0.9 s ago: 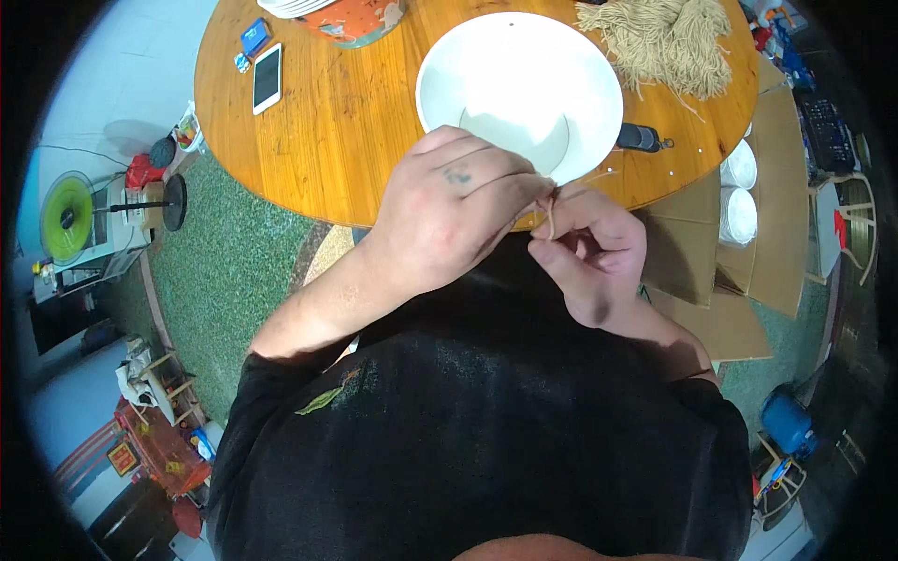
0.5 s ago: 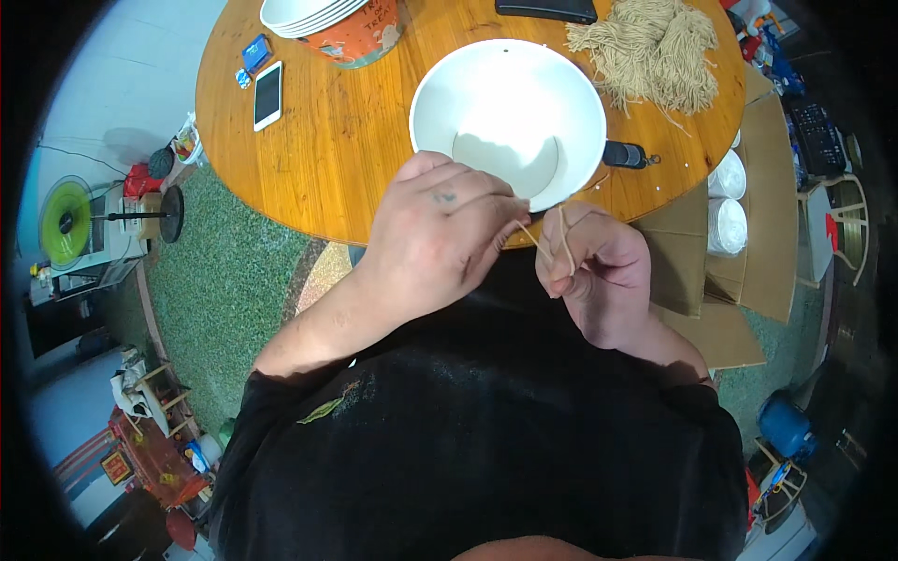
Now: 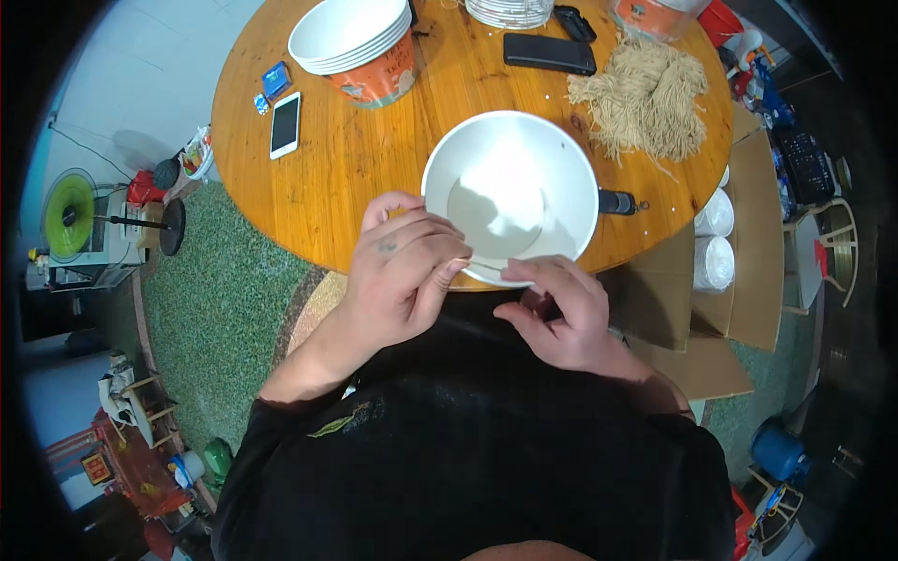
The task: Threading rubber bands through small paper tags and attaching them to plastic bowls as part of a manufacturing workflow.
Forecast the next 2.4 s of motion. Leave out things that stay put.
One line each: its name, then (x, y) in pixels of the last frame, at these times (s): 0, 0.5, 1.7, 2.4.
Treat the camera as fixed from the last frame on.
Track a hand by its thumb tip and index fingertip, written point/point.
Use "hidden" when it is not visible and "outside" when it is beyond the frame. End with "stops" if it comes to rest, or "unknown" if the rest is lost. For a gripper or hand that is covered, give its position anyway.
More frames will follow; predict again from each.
white paper bowl: (509, 196) (440, 190) (411, 156) (422, 159)
piece of beige twine: (485, 265) (459, 241) (494, 149) (471, 144)
left hand: (463, 259)/(460, 256) (380, 219)/(380, 207) (461, 247)/(450, 198) (482, 238)/(498, 216)
right hand: (504, 310)/(513, 269) (546, 284)/(540, 267) (579, 189)/(556, 173) (536, 224)/(578, 178)

